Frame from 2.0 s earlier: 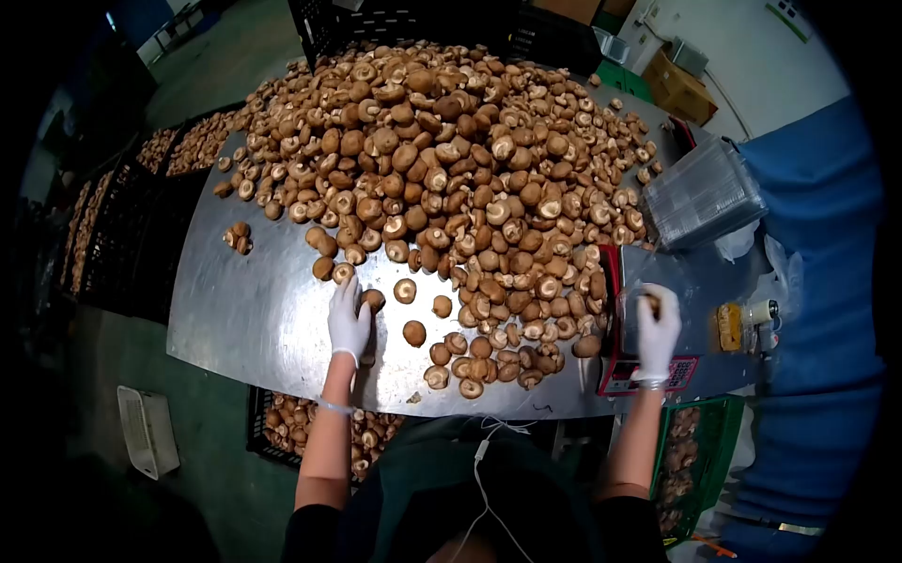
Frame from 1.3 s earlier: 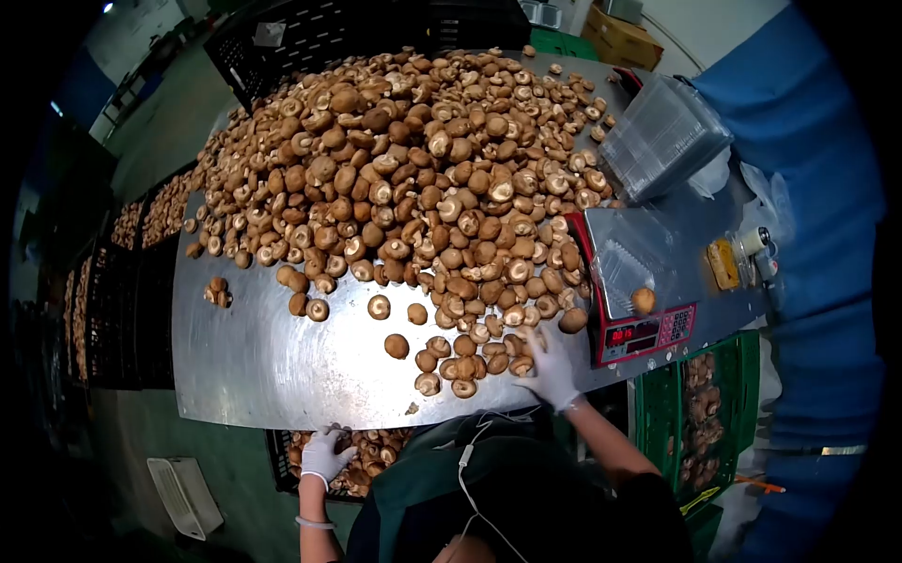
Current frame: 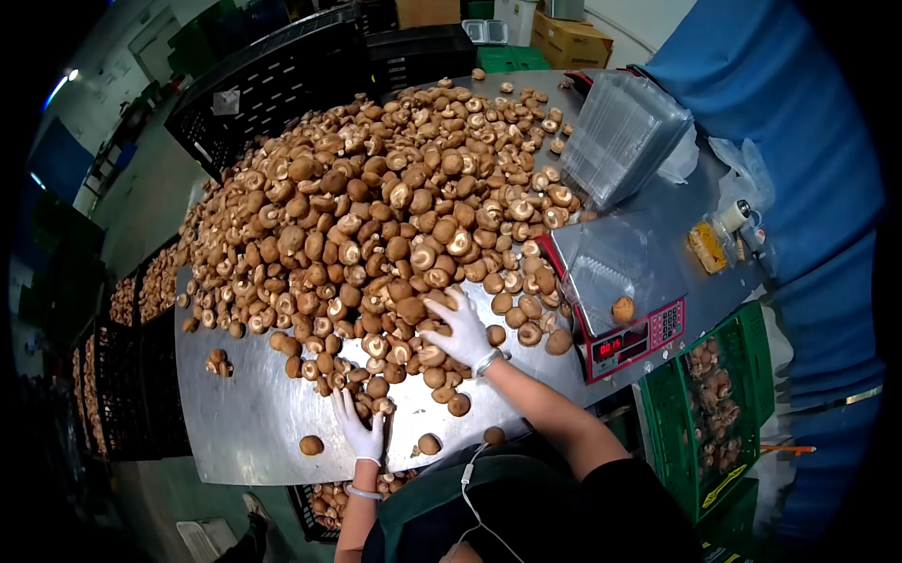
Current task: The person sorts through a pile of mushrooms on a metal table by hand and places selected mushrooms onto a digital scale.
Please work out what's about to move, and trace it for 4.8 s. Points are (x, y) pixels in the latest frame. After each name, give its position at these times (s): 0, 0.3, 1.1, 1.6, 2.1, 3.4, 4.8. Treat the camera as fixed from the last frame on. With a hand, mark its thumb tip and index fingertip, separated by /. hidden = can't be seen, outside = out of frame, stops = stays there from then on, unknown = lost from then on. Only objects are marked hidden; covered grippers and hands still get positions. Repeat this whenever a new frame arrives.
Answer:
large brown mushroom: hidden hidden hidden (487, 331) (487, 364) (437, 406) (425, 385)
brown mushroom with pale stem: hidden hidden hidden hidden (374, 393) (428, 431) (431, 417)
right hand: (422, 334)/(428, 300) (387, 385)/(381, 346) (510, 286)/(521, 265) (442, 354)/(439, 337) (495, 347)/(473, 352) (435, 421)/(428, 395) (419, 382)/(410, 384)

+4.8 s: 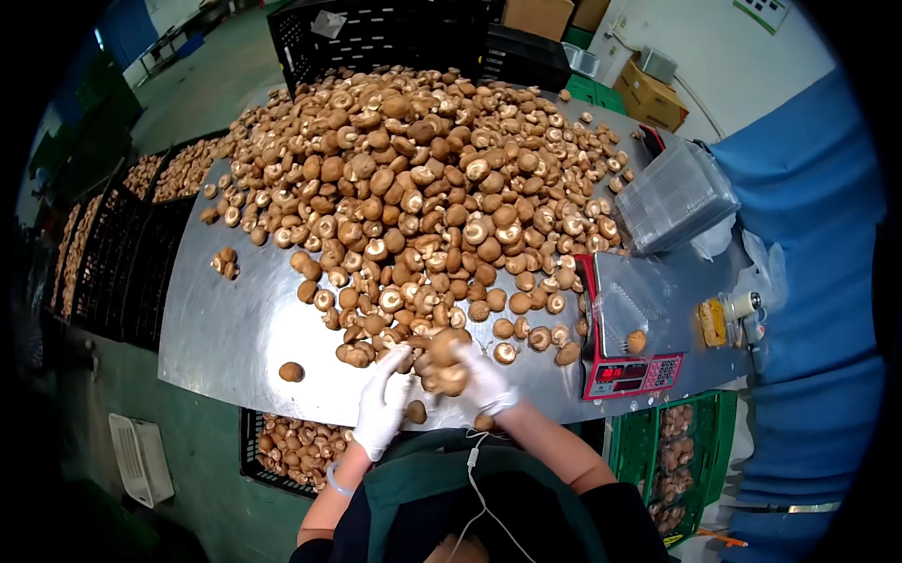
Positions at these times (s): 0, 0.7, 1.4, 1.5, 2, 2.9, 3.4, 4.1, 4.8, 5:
large brown mushroom: (448, 346) (624, 299) stops
brown mushroom with pale stem: (447, 379) (647, 317) stops
brown mushroom with pale stem: hidden hidden hidden hidden (365, 380) (393, 339) (398, 336) (297, 393) hidden hidden
brown mushroom with pale stem: hidden hidden hidden hidden hidden (476, 233) (491, 294) (643, 299) (621, 321) (621, 321)
left hand: (409, 381)/(404, 350) (384, 354)/(372, 331) (387, 378)/(374, 360) (386, 379)/(373, 362) (372, 385)/(361, 370) (369, 328)/(394, 319) (377, 329)/(406, 320) (271, 385)/(295, 374) (387, 379)/(367, 344) (387, 388)/(374, 361)
right hand: (451, 339)/(437, 340) (570, 298)/(580, 276) (474, 344)/(475, 322) (482, 339)/(486, 317) (502, 340)/(507, 325) (476, 255)/(488, 233) (508, 271)/(479, 275) (641, 298)/(647, 283) (405, 373)/(397, 340) (425, 367)/(418, 332)

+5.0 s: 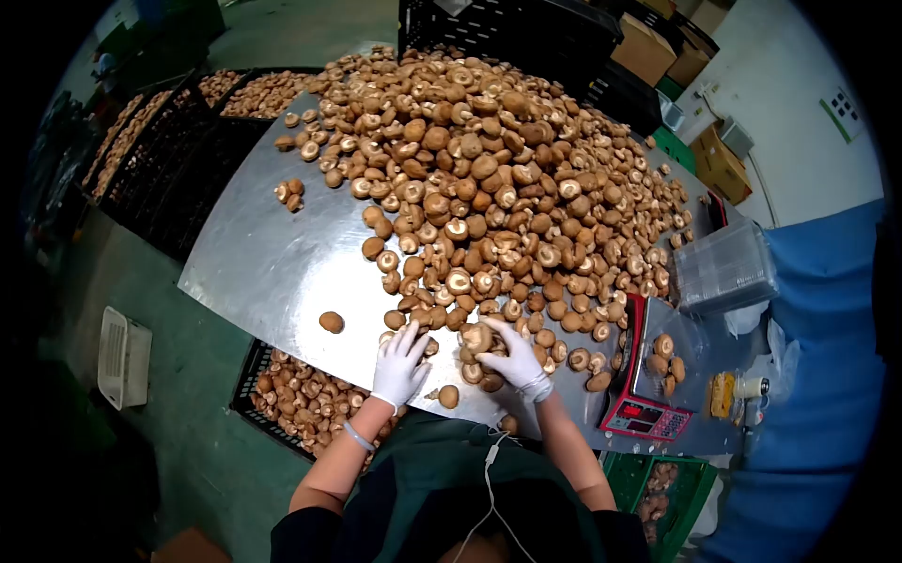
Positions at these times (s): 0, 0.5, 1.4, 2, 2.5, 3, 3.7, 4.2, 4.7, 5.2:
handful of brown mushrooms: (479, 346) (443, 391) hidden hidden hidden hidden hidden hidden hidden hidden
brown mushroom: hidden hidden (496, 381) (434, 355) hidden hidden hidden hidden hidden hidden
pair of brown mushrooms: hidden hidden hidden (527, 397) (518, 399) (531, 388) (615, 367) (670, 350) hidden hidden
left hand: (429, 366)/(427, 337) (431, 384)/(449, 374) (501, 377)/(503, 348) (417, 341)/(438, 341) (364, 375)/(363, 366) (399, 373)/(388, 358) (343, 386)/(341, 375) (355, 333)/(352, 319) (456, 245)/(441, 208) (484, 165)/(461, 132)
right hand: (480, 356)/(482, 320) (460, 404)/(460, 366) (549, 393)/(545, 389) (525, 396)/(519, 385) (523, 382)/(508, 377) (512, 399)/(529, 368) (392, 411)/(387, 360) (676, 348)/(684, 343) (588, 266)/(593, 240) (522, 182)/(534, 157)

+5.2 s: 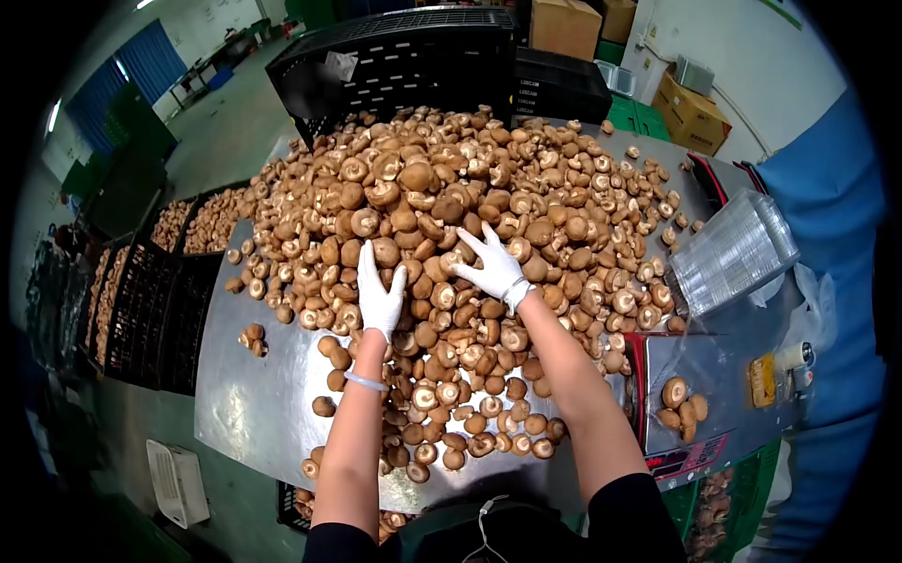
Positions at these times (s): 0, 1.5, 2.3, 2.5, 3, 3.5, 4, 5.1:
handful of brown mushrooms: hidden hidden hidden hidden hidden (500, 426) (452, 446) (443, 444)
left hand: (403, 271)/(366, 243) (329, 406)/(328, 389) (332, 398)/(333, 384) (332, 397)/(333, 384) (367, 408)/(357, 394) (395, 402)/(380, 383) (435, 439)/(435, 429) (419, 418)/(426, 401)
right hand: (453, 271)/(460, 231) (550, 255)/(559, 230) (526, 297)/(540, 266) (507, 338)/(524, 303) (488, 437)/(487, 415) (519, 425)/(502, 401) (448, 457)/(443, 417) (438, 423)/(426, 396)

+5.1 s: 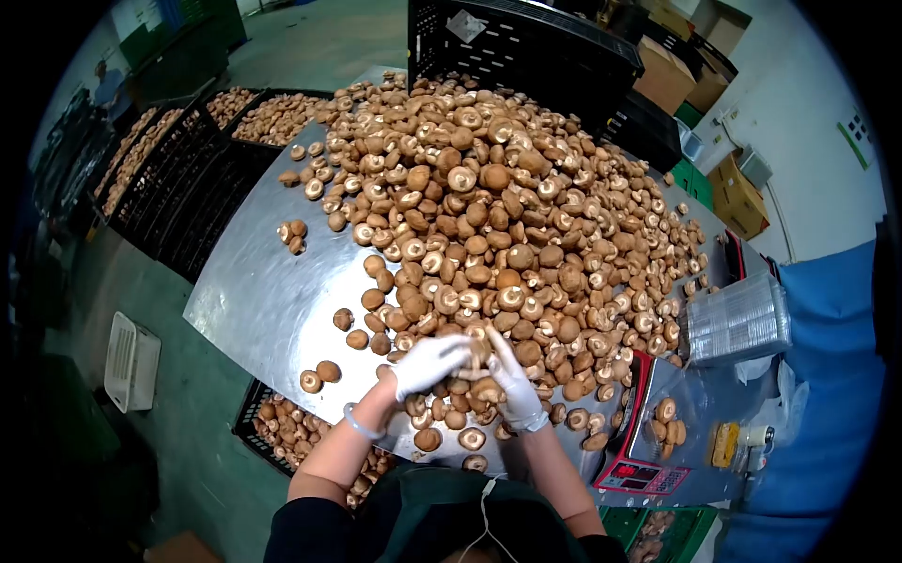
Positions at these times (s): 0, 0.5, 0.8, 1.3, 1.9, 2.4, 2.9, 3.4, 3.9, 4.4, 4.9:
handful of brown mushrooms: (485, 383) (484, 393) (485, 397) (679, 416) hidden hidden hidden hidden hidden hidden hidden
brown mushroom with white underside: hidden (417, 304) (436, 333) hidden hidden hidden hidden hidden hidden hidden hidden
brown mushroom with white underside: hidden hidden hidden hidden hidden hidden hidden (368, 293) (284, 311) hidden hidden
left hand: (467, 353)/(473, 341) (418, 311)/(414, 287) (416, 327)/(444, 325) (293, 371)/(340, 360) (382, 339)/(374, 321) (367, 326)/(391, 320) (362, 315)/(357, 301) (349, 287)/(367, 282) (247, 318)/(277, 294) (416, 322)/(416, 294) (417, 286)/(413, 262)
right hand: (493, 359)/(480, 335) (494, 381)/(486, 354) (508, 373)/(482, 360) (689, 416)/(693, 399) (637, 415)/(649, 399) (540, 401)/(546, 384) (519, 400)/(523, 384) (522, 406)/(526, 390) (522, 407)/(525, 390) (499, 419)/(500, 392) (482, 412)/(464, 408)

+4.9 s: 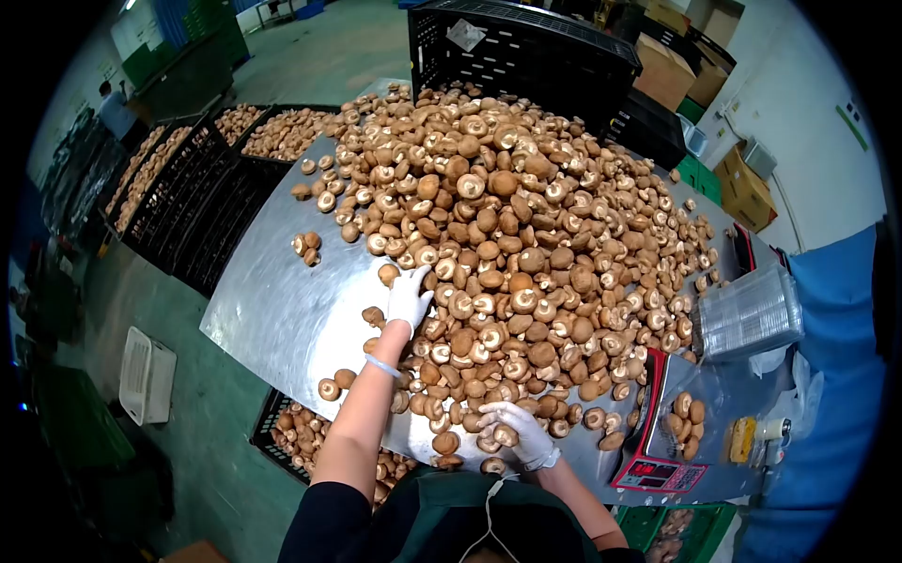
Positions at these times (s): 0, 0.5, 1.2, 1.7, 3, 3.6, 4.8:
brown mushroom with pale stem: (427, 281) (448, 339) (371, 457) hidden hidden hidden hidden
handful of brown mushrooms: hidden hidden hidden (481, 467) (639, 449) (738, 417) hidden
brown mushroom with pale stem: hidden hidden hidden hidden (603, 401) (700, 410) hidden
left hand: (431, 292)/(426, 269) (430, 329)/(453, 334) (352, 454)/(365, 446) (350, 422)/(332, 400) (591, 397)/(607, 390) (690, 416)/(697, 397) (386, 439)/(382, 423)
right hand: (499, 414)/(481, 411) (502, 379)/(498, 348) (433, 461)/(427, 454) (470, 461)/(464, 442) (659, 445)/(648, 428) (739, 422)/(741, 405) (711, 425)/(712, 416)

